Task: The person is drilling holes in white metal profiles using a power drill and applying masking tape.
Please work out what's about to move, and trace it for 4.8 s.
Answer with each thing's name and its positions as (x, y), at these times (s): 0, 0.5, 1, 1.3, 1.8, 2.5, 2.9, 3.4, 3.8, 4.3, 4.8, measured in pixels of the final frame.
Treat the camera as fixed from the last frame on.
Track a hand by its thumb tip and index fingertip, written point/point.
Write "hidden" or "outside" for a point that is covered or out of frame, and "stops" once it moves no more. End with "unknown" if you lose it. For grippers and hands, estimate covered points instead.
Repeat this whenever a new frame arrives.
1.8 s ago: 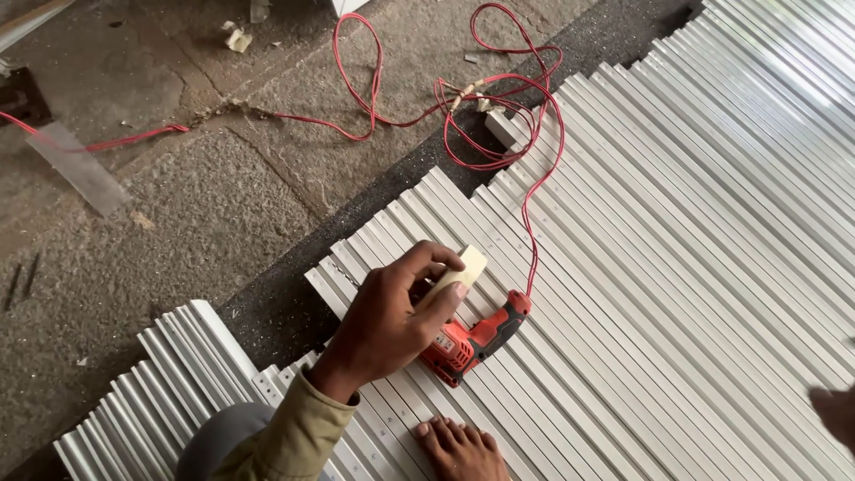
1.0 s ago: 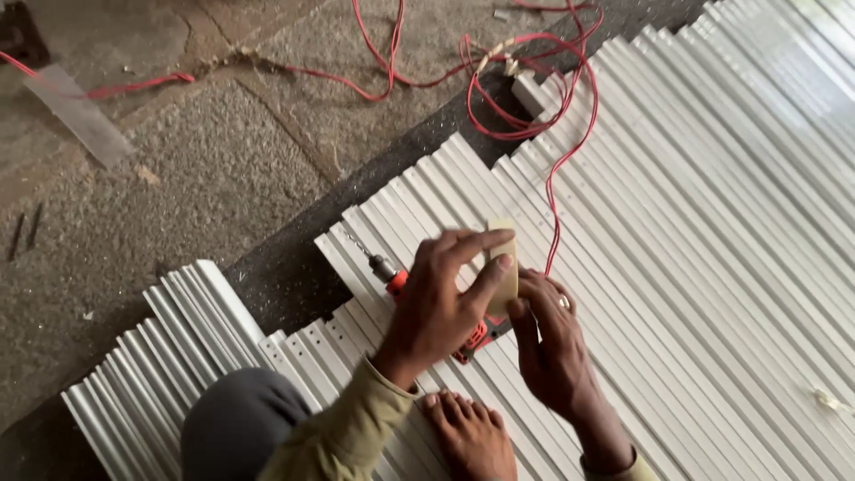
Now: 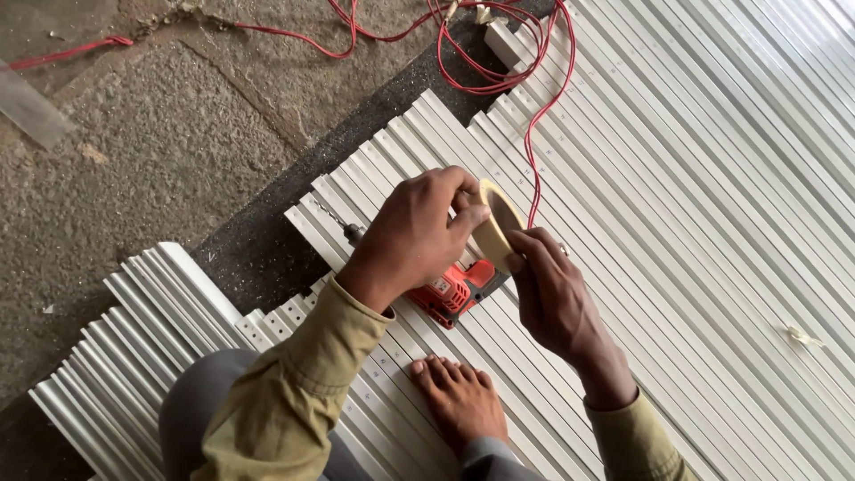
roll of masking tape: (498, 226) (495, 224) (523, 268) (514, 302) (512, 288) (512, 311) (513, 313) (502, 321) (498, 317) stops
left hand: (484, 209)/(472, 202) (484, 215)/(472, 208) (501, 229)/(482, 220) (467, 213)/(467, 222) (477, 249)/(470, 254) (461, 255)/(452, 259) (449, 261)/(450, 258) (469, 332)/(455, 271) (464, 276)/(445, 274) (444, 264)/(442, 269) (461, 261)/(467, 261)
right hand: (511, 259)/(506, 241) (516, 262)/(510, 246) (533, 266)/(526, 270) (517, 296)/(520, 306) (515, 282)/(517, 314) (497, 291)/(512, 339) (497, 294)/(514, 340) (493, 305)/(504, 343) (496, 301)/(506, 341) (500, 297)/(507, 334) (501, 297)/(508, 333)

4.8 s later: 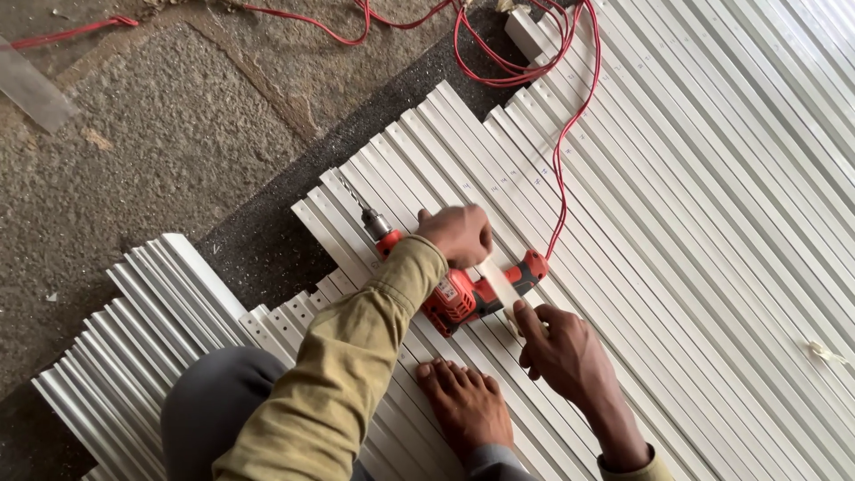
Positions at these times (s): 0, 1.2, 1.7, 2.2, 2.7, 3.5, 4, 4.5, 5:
roll of masking tape: (516, 318) (511, 315) (518, 315) (519, 250) (561, 284) (513, 225) (500, 216) (509, 258) (522, 270)
red power drill: (452, 294) (455, 301) (421, 253) (409, 251) (414, 271) (395, 286) (386, 288) (396, 309) (373, 298)
left hand: (476, 260)/(483, 260) (473, 292)/(478, 267) (474, 292)/(473, 280) (484, 310)/(482, 272) (509, 328)/(500, 277) (530, 325)/(512, 271) (517, 328)/(509, 273) (507, 328)/(469, 245) (474, 274)/(416, 273)
right hand: (518, 304)/(521, 341) (506, 308)/(515, 346) (512, 312)/(519, 341) (510, 309)/(517, 285) (500, 228)/(565, 233) (481, 206)/(514, 174) (490, 182)/(499, 168) (506, 240)/(497, 230) (520, 254)/(503, 266)

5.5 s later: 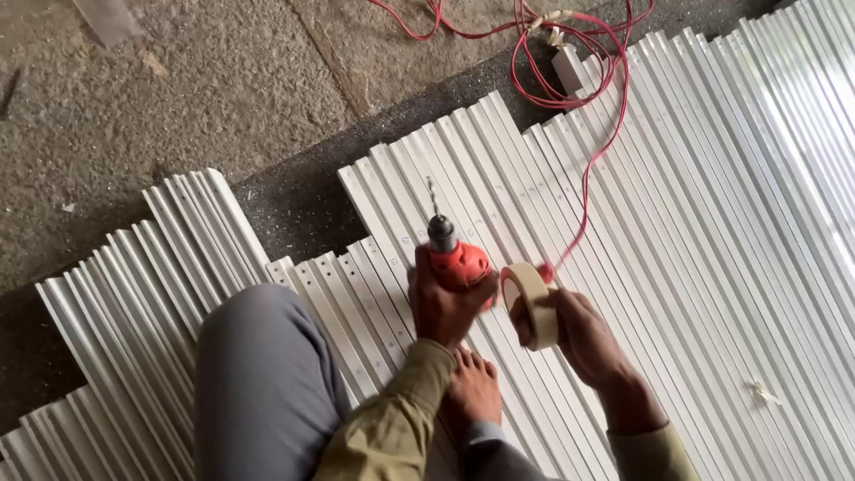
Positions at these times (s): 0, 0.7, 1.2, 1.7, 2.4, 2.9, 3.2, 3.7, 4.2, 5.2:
roll of masking tape: (529, 305) (531, 330) (514, 311) (495, 295) (492, 325) (534, 174) (565, 182) (535, 161) (591, 136) (542, 283)
red power drill: (462, 270) (468, 247) (473, 246) (449, 231) (488, 266) (498, 245) (477, 207) (527, 257) (537, 224) (465, 176)
left hand: (495, 274)/(449, 249) (511, 263)/(464, 214) (514, 251)/(471, 200) (493, 239)/(440, 185) (531, 285)/(485, 216) (543, 266)/(502, 207) (526, 224)/(476, 170) (571, 286)/(532, 207) (582, 248)/(543, 188) (509, 172)/(446, 121)
right hand: (549, 291)/(520, 302) (568, 311)/(527, 329) (548, 299)/(517, 332) (507, 304)/(481, 312) (493, 262)/(491, 262) (528, 159)/(533, 127) (533, 210)/(588, 119) (522, 105)/(539, 115) (590, 76)/(593, 48) (512, 340)/(534, 301)

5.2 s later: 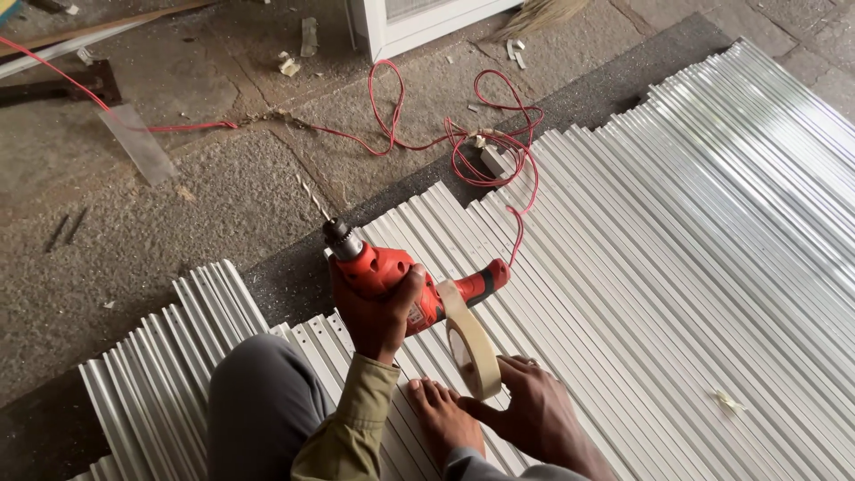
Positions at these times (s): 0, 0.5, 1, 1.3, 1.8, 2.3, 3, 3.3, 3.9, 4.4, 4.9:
roll of masking tape: (473, 355) (462, 353) (470, 295) (474, 264) (474, 298) (475, 361) (452, 372) (446, 375) (451, 333) (461, 264) (469, 329)
red power drill: (390, 277) (413, 290) (449, 315) (453, 318) (411, 288) (392, 281) (446, 308) (468, 314) (462, 297) (402, 262) (376, 266)
left hand: (416, 270)/(374, 247) (441, 292)/(400, 253) (484, 332)/(449, 281) (484, 329)/(453, 280) (442, 278)/(405, 262) (414, 259)/(377, 249) (472, 311)/(438, 268) (504, 337)/(477, 278) (497, 318)/(470, 265) (440, 260)/(402, 236) (394, 244)/(361, 233)
right hand: (457, 407)/(472, 374) (489, 294)/(503, 286) (473, 300)/(475, 303) (469, 263)/(477, 266) (465, 316)/(472, 263) (470, 402)/(491, 381) (476, 293)/(476, 294) (467, 282)/(464, 278) (465, 245)/(459, 255) (453, 272)/(454, 213) (458, 379)/(503, 312)

